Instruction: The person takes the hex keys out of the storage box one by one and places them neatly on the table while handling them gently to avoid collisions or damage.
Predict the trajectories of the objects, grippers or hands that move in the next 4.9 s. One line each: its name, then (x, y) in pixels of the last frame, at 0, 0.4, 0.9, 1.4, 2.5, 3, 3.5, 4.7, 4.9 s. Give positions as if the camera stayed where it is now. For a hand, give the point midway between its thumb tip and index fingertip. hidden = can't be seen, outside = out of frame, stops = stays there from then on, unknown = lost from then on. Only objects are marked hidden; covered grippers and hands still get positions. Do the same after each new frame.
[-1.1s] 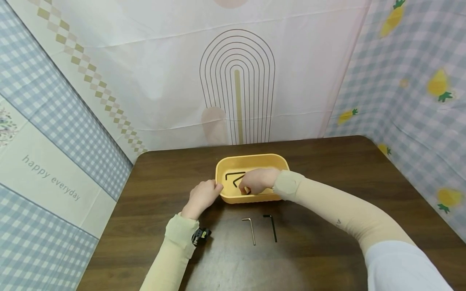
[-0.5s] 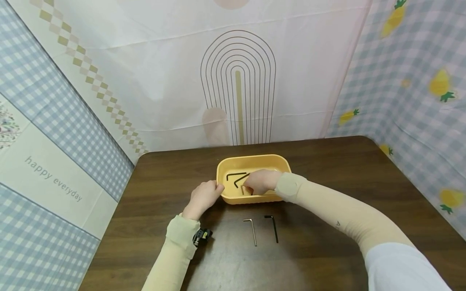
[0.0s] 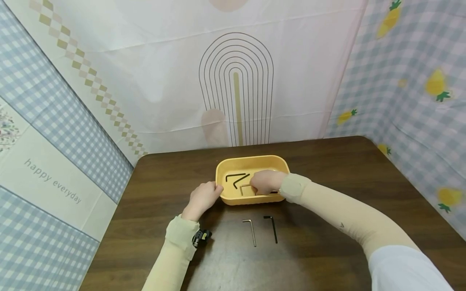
black hex key: (272, 192) (274, 192) (274, 192) (276, 193) (271, 187) (269, 170) (270, 166) (284, 173) (288, 176)
right hand: (260, 191) (265, 189) (265, 189) (265, 189) (267, 187) (268, 171) (270, 166) (288, 174) (290, 177)

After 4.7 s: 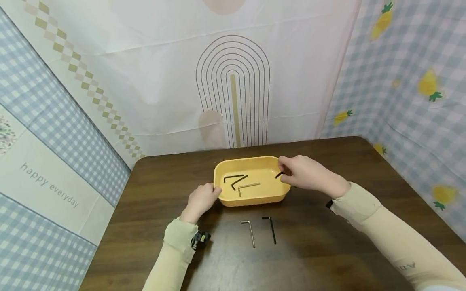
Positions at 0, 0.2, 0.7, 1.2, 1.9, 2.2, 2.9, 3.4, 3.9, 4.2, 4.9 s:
black hex key: (282, 174) (286, 176) (291, 191) (293, 202) (290, 209) (289, 210) (288, 213) (288, 215) (290, 217) (300, 226) (299, 225)
right hand: (285, 174) (288, 177) (292, 190) (293, 200) (292, 209) (291, 210) (293, 211) (294, 212) (294, 213) (295, 214) (297, 218)

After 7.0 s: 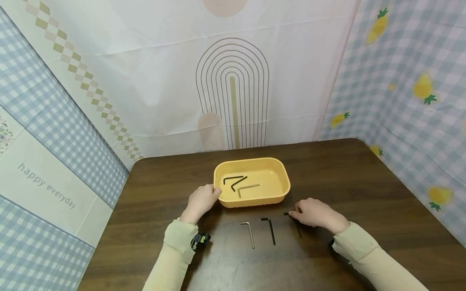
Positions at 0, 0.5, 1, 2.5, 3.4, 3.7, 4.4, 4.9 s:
right hand: (297, 217) (305, 204) (304, 188) (258, 176) (258, 189) (255, 191) (246, 193) (250, 192)

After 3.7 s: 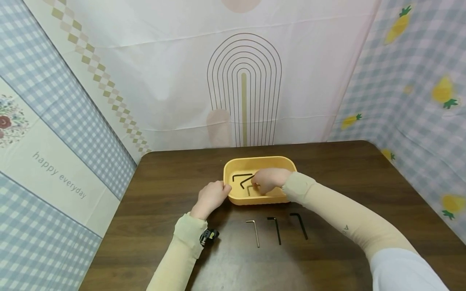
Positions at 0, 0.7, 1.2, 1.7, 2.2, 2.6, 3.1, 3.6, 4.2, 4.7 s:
gold hex key: (254, 187) (254, 187) (254, 190) (268, 190) (268, 192) (269, 193) (272, 192) (273, 190) (279, 186) (284, 186)
right hand: (262, 191) (253, 191) (257, 191) (266, 190) (268, 190) (269, 189) (269, 188) (265, 191) (274, 184) (281, 183)

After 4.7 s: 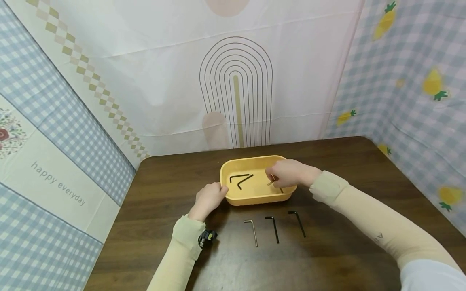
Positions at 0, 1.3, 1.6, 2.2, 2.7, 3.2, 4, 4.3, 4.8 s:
gold hex key: (277, 184) (285, 172) (290, 159) (313, 150) (344, 155) (341, 176) (331, 204) (328, 207) (327, 208)
right hand: (276, 182) (286, 168) (292, 153) (316, 144) (344, 150) (342, 174) (331, 201) (327, 204) (323, 202)

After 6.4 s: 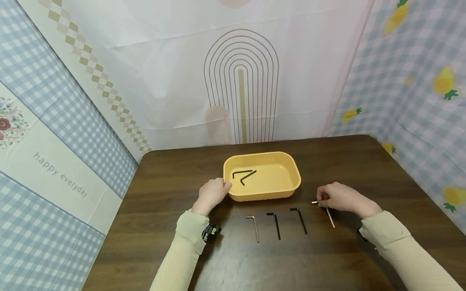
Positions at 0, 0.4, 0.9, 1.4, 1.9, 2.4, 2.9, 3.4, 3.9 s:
right hand: (320, 203) (320, 204) (320, 205) (319, 204) (323, 193) (310, 174) (287, 160) (266, 152) (252, 157)

